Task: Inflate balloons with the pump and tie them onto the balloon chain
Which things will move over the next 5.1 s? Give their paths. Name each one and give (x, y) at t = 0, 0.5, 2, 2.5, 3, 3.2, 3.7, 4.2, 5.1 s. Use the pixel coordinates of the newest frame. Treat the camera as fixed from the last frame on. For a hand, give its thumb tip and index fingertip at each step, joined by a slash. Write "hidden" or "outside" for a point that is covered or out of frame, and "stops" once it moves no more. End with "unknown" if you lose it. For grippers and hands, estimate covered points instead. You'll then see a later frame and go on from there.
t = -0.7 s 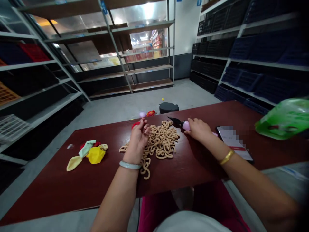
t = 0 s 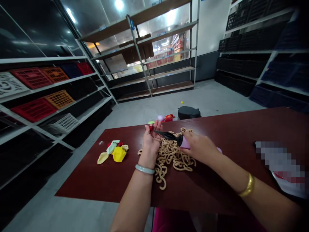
red Hello Kitty balloon: (151, 128) (151, 129) (137, 132) (130, 129) (124, 128) (114, 130) (146, 129) (141, 125) (141, 130)
pink hand pump: (191, 143) (193, 142) (186, 145) (183, 147) (182, 148) (185, 146) (188, 146) (192, 142) (191, 144)
left hand: (148, 124)/(153, 127) (151, 124)/(157, 127) (145, 123)/(148, 134) (146, 124)/(150, 134) (141, 123)/(145, 133) (132, 122)/(134, 133) (163, 127)/(167, 135) (158, 122)/(161, 132) (164, 125)/(168, 136)
right hand: (180, 148)/(183, 134) (182, 146)/(184, 132) (179, 150)/(180, 137) (181, 151)/(183, 139) (178, 153)/(179, 140) (183, 151)/(183, 140) (184, 148)/(184, 137) (181, 145)/(182, 134) (181, 147)/(183, 137)

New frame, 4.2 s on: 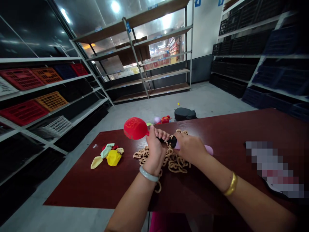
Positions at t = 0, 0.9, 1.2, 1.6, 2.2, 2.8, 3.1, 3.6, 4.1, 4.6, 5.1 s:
red Hello Kitty balloon: (136, 128) (136, 133) (114, 131) (132, 134) (110, 131) (136, 133) (120, 130) (126, 129) (111, 131) (126, 130) (117, 126)
pink hand pump: (183, 144) (185, 147) (190, 143) (187, 146) (189, 142) (187, 146) (188, 143) (182, 147) (186, 146) stops
left hand: (152, 124)/(155, 135) (158, 128)/(163, 139) (138, 124)/(140, 133) (152, 128)/(156, 137) (135, 124)/(137, 133) (159, 129)/(165, 139) (144, 125)/(148, 133) (150, 126)/(157, 137) (138, 124)/(142, 134) (149, 127)/(154, 136) (145, 124)/(149, 134)

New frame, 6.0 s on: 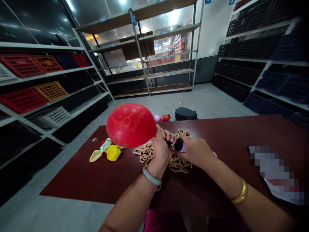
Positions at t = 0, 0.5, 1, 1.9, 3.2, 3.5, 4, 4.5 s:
red Hello Kitty balloon: (131, 126) (98, 128) (121, 125) (120, 138) (118, 115) (113, 119) (133, 116) (118, 120)
pink hand pump: (186, 147) (190, 146) (183, 148) (185, 148) (189, 139) (197, 129) (194, 138) (202, 135)
left hand: (156, 124)/(163, 136) (135, 121)/(141, 132) (155, 125)/(161, 138) (158, 126)/(167, 141) (150, 116)/(154, 127) (143, 113)/(147, 122) (164, 118)/(170, 129) (145, 116)/(150, 125)
right hand: (176, 150)/(180, 141) (180, 149)/(182, 138) (173, 150)/(176, 141) (174, 151)/(178, 141) (180, 142)/(184, 134) (186, 132)/(189, 126) (181, 139)/(186, 131) (192, 135)/(196, 127)

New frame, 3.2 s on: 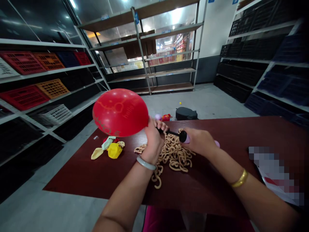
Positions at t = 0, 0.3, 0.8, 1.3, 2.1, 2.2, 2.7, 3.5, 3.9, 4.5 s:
red Hello Kitty balloon: (120, 113) (115, 117) (135, 115) (120, 118) (117, 115) (111, 119) (139, 114) (113, 114) (143, 116) (114, 120)
pink hand pump: (190, 138) (198, 129) (196, 138) (199, 138) (196, 140) (200, 139) (200, 143) (202, 137) (198, 142) (198, 138)
left hand: (151, 114)/(156, 126) (145, 112)/(149, 121) (165, 117)/(172, 128) (146, 115)/(152, 124) (150, 114)/(154, 124) (144, 113)/(148, 123) (166, 119)/(171, 130) (146, 114)/(148, 123) (169, 121)/(173, 131) (143, 114)/(146, 123)
right hand: (181, 141)/(185, 133) (187, 132)/(190, 125) (181, 138)/(187, 130) (193, 134)/(197, 127) (185, 139)/(190, 131) (188, 137)/(193, 130) (183, 140)/(189, 132) (190, 137)/(194, 130) (185, 142)/(189, 135) (188, 138)/(192, 133)

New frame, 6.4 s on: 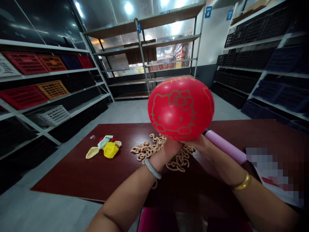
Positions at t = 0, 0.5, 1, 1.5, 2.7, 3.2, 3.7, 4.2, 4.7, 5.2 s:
red Hello Kitty balloon: (181, 108) (203, 99) (162, 97) (149, 104) (168, 117) (174, 95) (170, 94) (178, 106) (167, 104) (169, 101)
tan balloon chain link: hidden hidden hidden (157, 132) (151, 117) (165, 121) (166, 123) (170, 135) (176, 128) (177, 127)
left hand: (187, 136)/(183, 136) (190, 132)/(189, 139) (149, 114)/(148, 119) (146, 114)/(148, 118) (167, 120)/(165, 125) (169, 120)/(164, 124) (164, 121)/(162, 126) (173, 123)/(175, 127) (176, 125)/(179, 127) (176, 124)/(179, 125)

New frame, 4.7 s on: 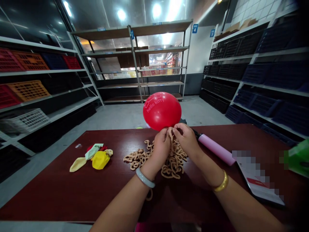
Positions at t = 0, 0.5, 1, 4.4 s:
red Hello Kitty balloon: (162, 111) (164, 108) (167, 107) hidden
left hand: (171, 131)/(174, 134) (171, 131)/(173, 131) (171, 132)/(173, 132) (141, 121)/(146, 117)
right hand: (174, 129)/(174, 131) (175, 129)/(174, 129) (173, 131)/(173, 133) (107, 162)/(100, 163)

